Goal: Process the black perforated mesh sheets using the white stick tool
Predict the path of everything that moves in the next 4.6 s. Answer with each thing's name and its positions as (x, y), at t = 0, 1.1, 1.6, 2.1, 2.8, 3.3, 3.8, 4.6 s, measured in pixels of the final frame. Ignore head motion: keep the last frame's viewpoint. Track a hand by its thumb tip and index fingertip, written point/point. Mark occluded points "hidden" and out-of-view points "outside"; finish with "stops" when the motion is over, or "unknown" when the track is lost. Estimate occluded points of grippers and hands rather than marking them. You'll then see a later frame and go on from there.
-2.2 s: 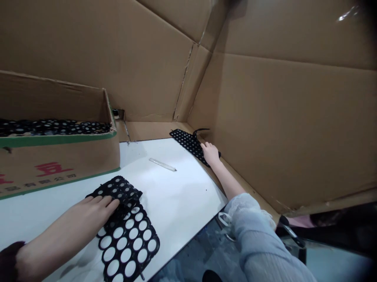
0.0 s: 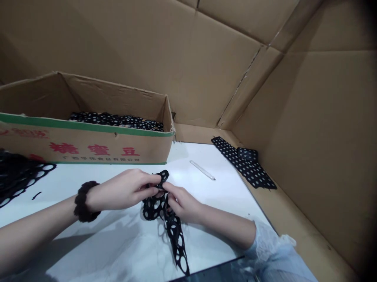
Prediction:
black perforated mesh sheet with large holes: (166, 213) (158, 213) (152, 218) (153, 221) (151, 222) (157, 212) (154, 210) (154, 209)
right hand: (169, 199)/(161, 197) (167, 189)/(168, 197) (165, 195)/(159, 202) (164, 196)/(160, 196) (161, 200)/(155, 202) (168, 185)/(163, 182) (171, 183)/(168, 183) (162, 197)/(153, 195)

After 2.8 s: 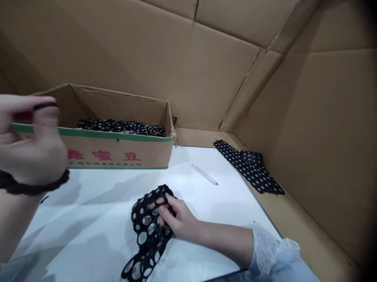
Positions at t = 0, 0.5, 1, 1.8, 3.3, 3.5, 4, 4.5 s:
black perforated mesh sheet with large holes: (150, 227) (156, 217) (153, 215) (154, 214) (160, 214) (160, 212) (157, 211) (161, 208)
right hand: (160, 205)/(154, 207) (167, 190)/(163, 187) (170, 188)/(167, 188) (161, 202)/(153, 200) (162, 199)/(157, 195) (161, 203)/(154, 202) (156, 223)/(146, 208) (161, 218)/(154, 206)

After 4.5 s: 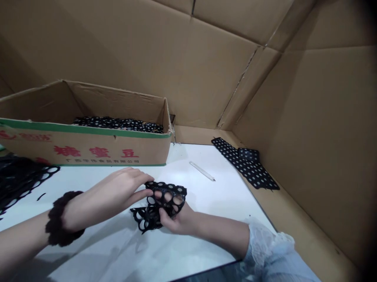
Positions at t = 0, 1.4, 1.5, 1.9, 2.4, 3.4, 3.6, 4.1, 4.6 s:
black perforated mesh sheet with large holes: (159, 204) (155, 212) (153, 214) (158, 217) (151, 219) (151, 216) (155, 216) (152, 219) (150, 222)
right hand: (159, 213)/(151, 202) (160, 225)/(148, 222) (155, 231)/(144, 225) (152, 233)/(143, 226) (160, 198)/(157, 199) (163, 195)/(157, 193) (167, 191)/(161, 189) (160, 199)/(155, 203) (158, 206)/(151, 208)

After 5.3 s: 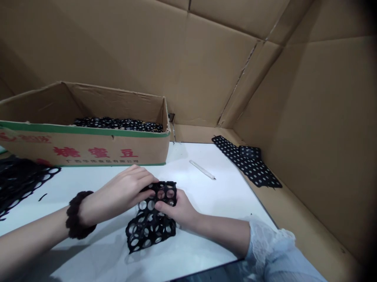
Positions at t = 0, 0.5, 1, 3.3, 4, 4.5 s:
black perforated mesh sheet with large holes: (152, 218) (152, 219) (149, 223) (158, 224) (156, 227) (154, 226)
left hand: (156, 192)/(159, 185) (157, 187)/(154, 197) (95, 125)/(87, 102) unknown
right hand: (155, 202)/(156, 197) (159, 201)/(147, 199) (157, 203)/(147, 195) (161, 187)/(158, 195) (159, 197)/(156, 205) (163, 189)/(159, 189)

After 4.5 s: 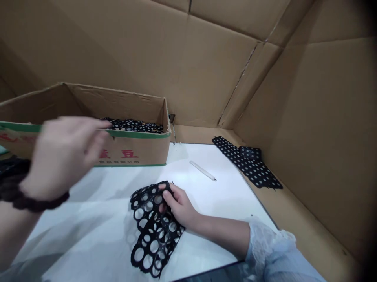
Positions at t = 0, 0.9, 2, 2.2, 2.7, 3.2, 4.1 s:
black perforated mesh sheet with large holes: (154, 227) (154, 228) (158, 226) (159, 227) (159, 227) (157, 230) (151, 238)
right hand: (163, 190)/(159, 190) (158, 197)/(158, 202) (162, 187)/(161, 190) (161, 189)/(161, 192) (162, 190)/(160, 194) (159, 195)/(154, 197) (153, 210)/(147, 213)

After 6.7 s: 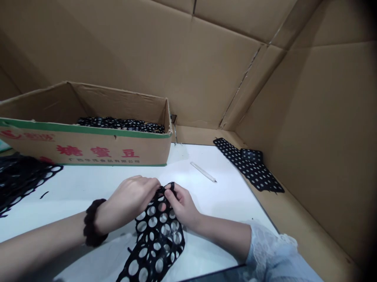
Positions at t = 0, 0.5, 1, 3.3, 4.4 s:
left hand: (158, 184)/(158, 189) (154, 180)/(151, 179) (79, 114)/(76, 101) (89, 121)/(86, 107) (165, 189)/(165, 197)
right hand: (165, 189)/(163, 194) (162, 190)/(160, 194) (161, 194)/(161, 201) (155, 203)/(153, 200) (160, 199)/(157, 204)

